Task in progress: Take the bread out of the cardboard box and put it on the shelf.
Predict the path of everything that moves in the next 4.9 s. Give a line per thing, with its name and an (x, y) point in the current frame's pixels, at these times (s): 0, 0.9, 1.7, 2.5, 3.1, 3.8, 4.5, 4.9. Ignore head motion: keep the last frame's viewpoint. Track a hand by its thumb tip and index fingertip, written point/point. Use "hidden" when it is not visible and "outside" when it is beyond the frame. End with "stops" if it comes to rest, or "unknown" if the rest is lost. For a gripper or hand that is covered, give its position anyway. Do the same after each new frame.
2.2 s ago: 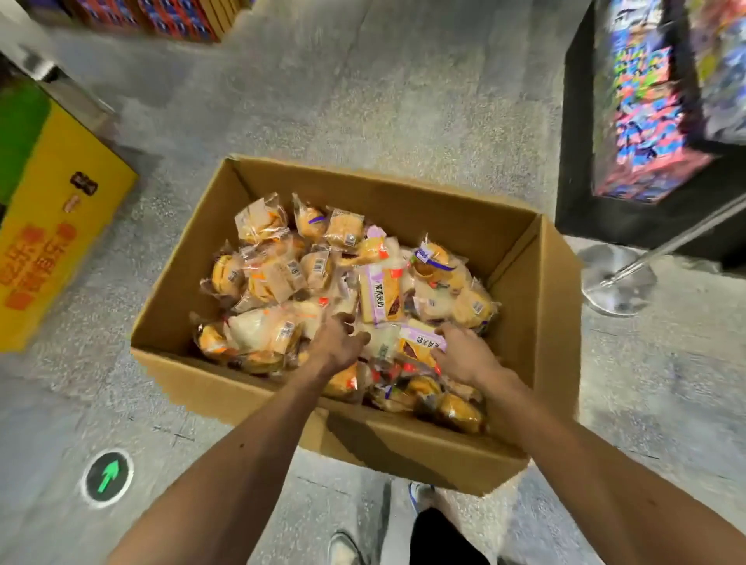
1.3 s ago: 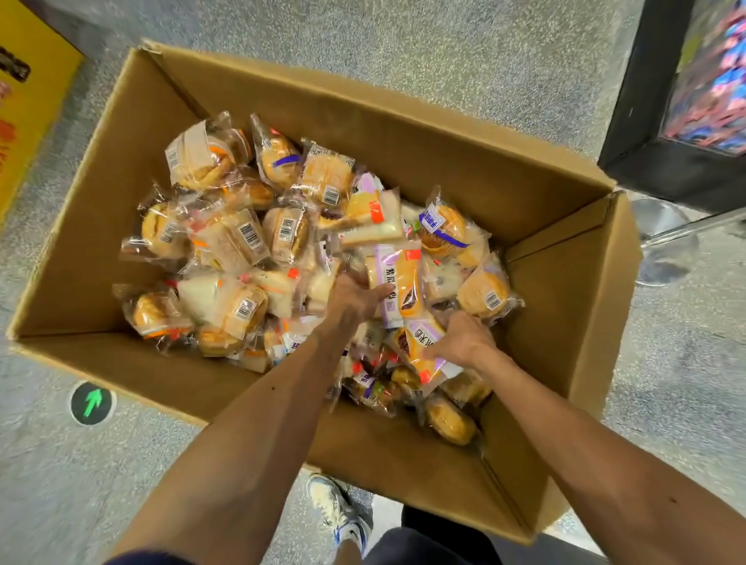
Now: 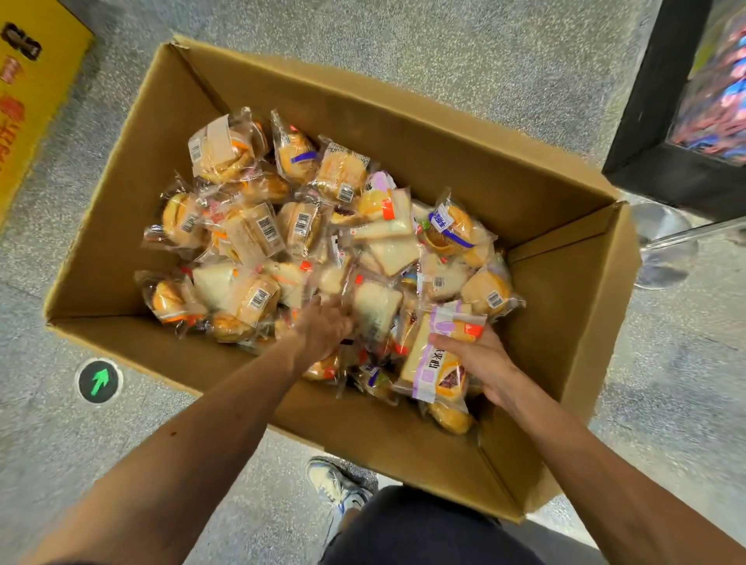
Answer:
purple-label sandwich bread pack: (441, 356) (350, 384) hidden hidden hidden hidden hidden hidden
purple-label sandwich bread pack: (449, 320) (380, 348) hidden hidden hidden hidden hidden hidden
purple-label sandwich bread pack: (317, 332) (284, 292) hidden hidden hidden hidden outside outside
left hand: (331, 331)/(346, 319) (261, 297)/(281, 281) unknown
right hand: (428, 339)/(444, 321) (355, 351)/(367, 355) unknown

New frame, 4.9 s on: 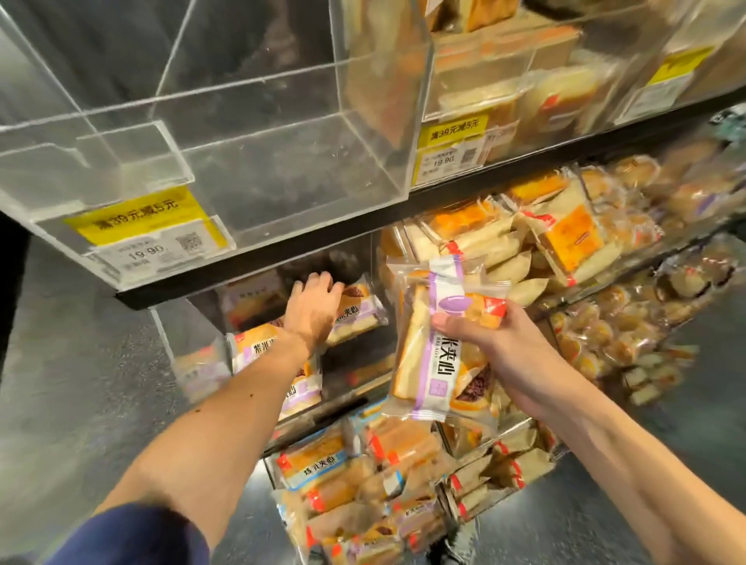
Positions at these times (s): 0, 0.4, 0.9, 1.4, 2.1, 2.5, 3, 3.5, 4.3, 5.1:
purple-label sandwich bread pack: (446, 350) (410, 335) (364, 331) (340, 319) (367, 356) (357, 362) (357, 362) (357, 362) (357, 362) hidden
purple-label sandwich bread pack: (446, 283) (411, 269) (364, 266) (420, 275) (417, 285) (394, 307) (306, 328) (275, 332) (236, 352) hidden
left hand: (325, 314)/(334, 286) (335, 305)/(344, 301) (361, 325)/(344, 316) (329, 319)/(317, 310) (364, 353)/(366, 322) (315, 307)/(352, 341) (325, 367)/(272, 325) (268, 355)/(250, 334) (279, 333)/(286, 332) unknown
right hand: (434, 329)/(432, 302) (397, 314)/(410, 285) (339, 304)/(372, 274) (410, 269)/(425, 246) (422, 256)/(424, 258) (399, 293)/(396, 276) (321, 323)/(337, 328) (299, 348)/(306, 347) (305, 327)/(313, 321) outside

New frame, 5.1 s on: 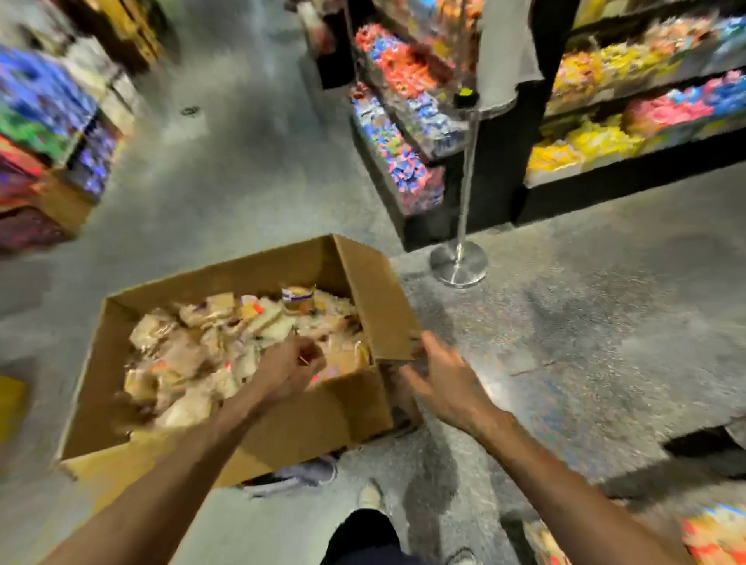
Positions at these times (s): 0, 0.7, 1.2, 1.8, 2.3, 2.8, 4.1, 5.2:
sandwich bread pack with white back: hidden (268, 361) (277, 364) (260, 352) (224, 343) (245, 358) (411, 401) hidden
purple-label sandwich bread pack: hidden (310, 362) (310, 362) (298, 357) (285, 345) (265, 340) (441, 373) hidden
round bread in blue-striped wrapper: hidden hidden hidden (257, 403) (257, 403) (244, 401) (378, 324) hidden
left hand: (323, 361)/(321, 365) (264, 377)/(261, 374) (282, 370)/(263, 369) (266, 364)/(263, 358) (226, 342)/(229, 345) (224, 357)/(232, 355) (363, 336)/(384, 315) unknown
right hand: (401, 364)/(404, 342) (311, 367)/(314, 361) (316, 360)/(307, 341) (295, 368)/(299, 349) (269, 337)/(288, 341) (259, 333)/(263, 346) (421, 358)/(432, 358) unknown

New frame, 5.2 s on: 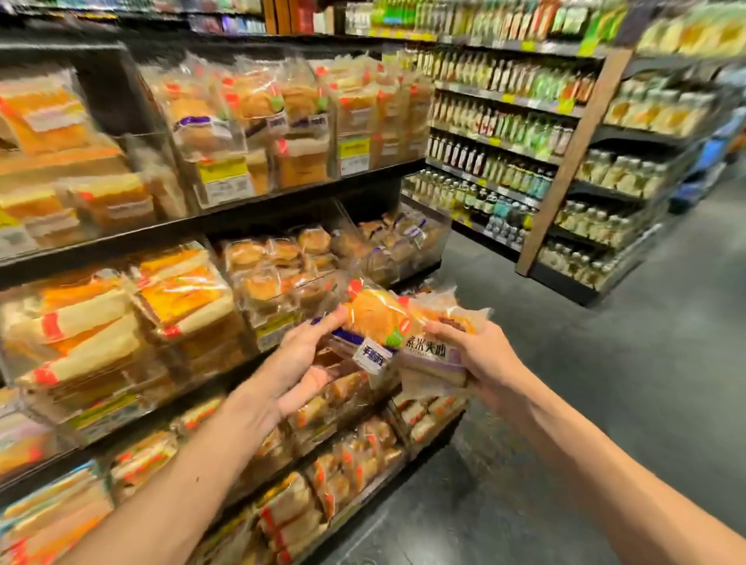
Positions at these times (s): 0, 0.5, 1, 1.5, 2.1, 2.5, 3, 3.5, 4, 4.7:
sandwich bread pack with white back: (434, 379) (435, 281) (439, 232) (440, 221) (436, 221) (433, 223) (376, 257) (172, 385) outside outside
purple-label sandwich bread pack: (441, 338) (437, 251) (435, 212) (427, 204) (422, 206) (418, 206) (340, 247) (69, 470) outside outside
round bread in blue-striped wrapper: (373, 325) (391, 256) (407, 215) (374, 210) (368, 219) (383, 203) (395, 191) hidden hidden hidden
left hand: (348, 312)/(356, 322) (373, 241)/(359, 240) (427, 226)/(385, 205) (380, 217)/(357, 211) (368, 226)/(345, 220) (369, 202)/(360, 209) (330, 253)/(318, 254) (51, 480)/(35, 489) outside outside
right hand: (423, 323)/(422, 320) (421, 242)/(424, 249) (424, 205)/(420, 216) (426, 198)/(422, 206) (421, 200)/(416, 209) (416, 198)/(410, 209) (340, 221)/(337, 236) (155, 375)/(140, 392) outside outside

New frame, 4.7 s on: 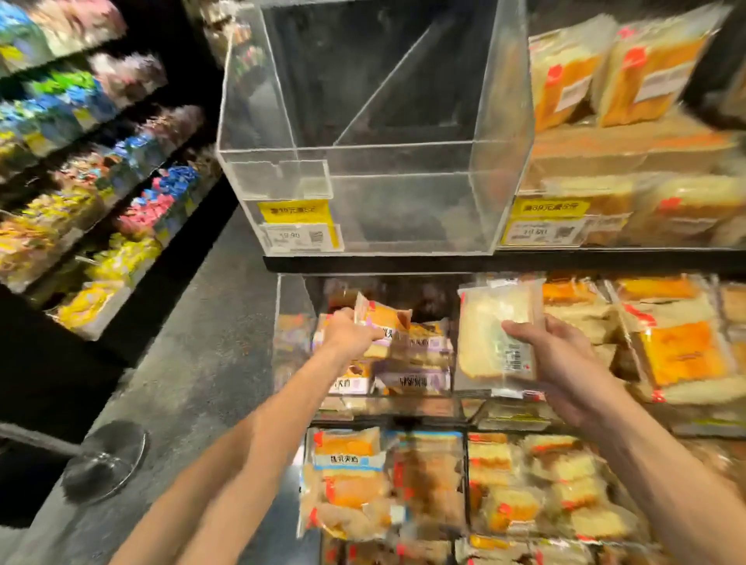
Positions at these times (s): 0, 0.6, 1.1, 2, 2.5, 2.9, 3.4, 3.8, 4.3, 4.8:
sandwich bread pack with white back: (499, 334) (488, 357) (428, 316) (359, 361) (352, 373) (344, 366) (340, 385) stops
purple-label sandwich bread pack: (382, 325) (422, 330) stops
left hand: (386, 330)/(370, 323) (419, 329)/(402, 337) (385, 263)/(407, 327) (337, 347)/(335, 322) (325, 359)/(329, 354) (341, 343)/(338, 333) (80, 549)/(82, 550) outside outside outside
right hand: (502, 321)/(503, 312) (485, 342)/(496, 328) (437, 337)/(431, 300) (370, 368)/(378, 366) (366, 377)/(372, 378) (370, 354)/(380, 352) (150, 548)/(151, 521) outside outside outside

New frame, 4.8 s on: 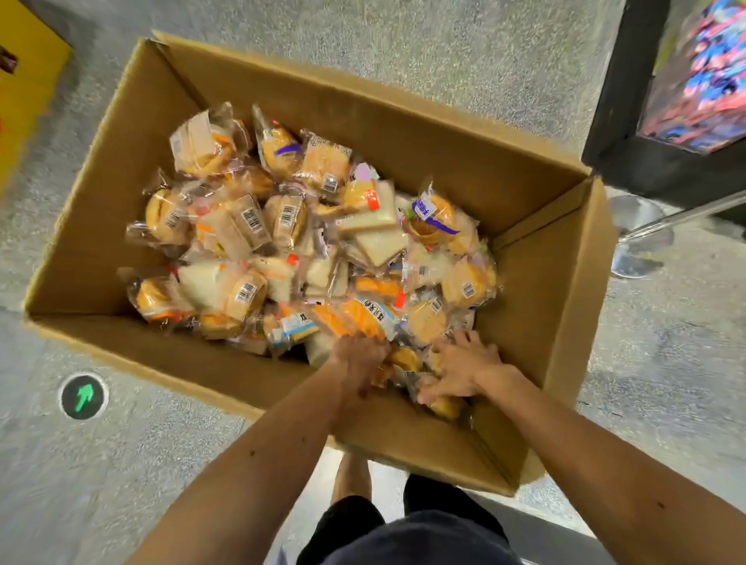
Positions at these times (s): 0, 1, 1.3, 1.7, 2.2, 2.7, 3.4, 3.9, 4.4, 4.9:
round bread in blue-striped wrapper: (375, 370) (358, 350) (343, 346) (312, 299) (350, 401) hidden hidden hidden hidden hidden
round bread in blue-striped wrapper: (441, 398) (414, 373) (414, 364) (416, 319) (530, 456) hidden hidden hidden hidden hidden
left hand: (367, 380)/(382, 344) (351, 339)/(350, 334) (333, 322)/(336, 328) (282, 276)/(300, 283) (376, 292)/(404, 289) unknown
right hand: (421, 400)/(437, 346) (414, 359)/(414, 350) (433, 349)/(428, 340) (444, 313)/(437, 315) (609, 445)/(583, 415) unknown

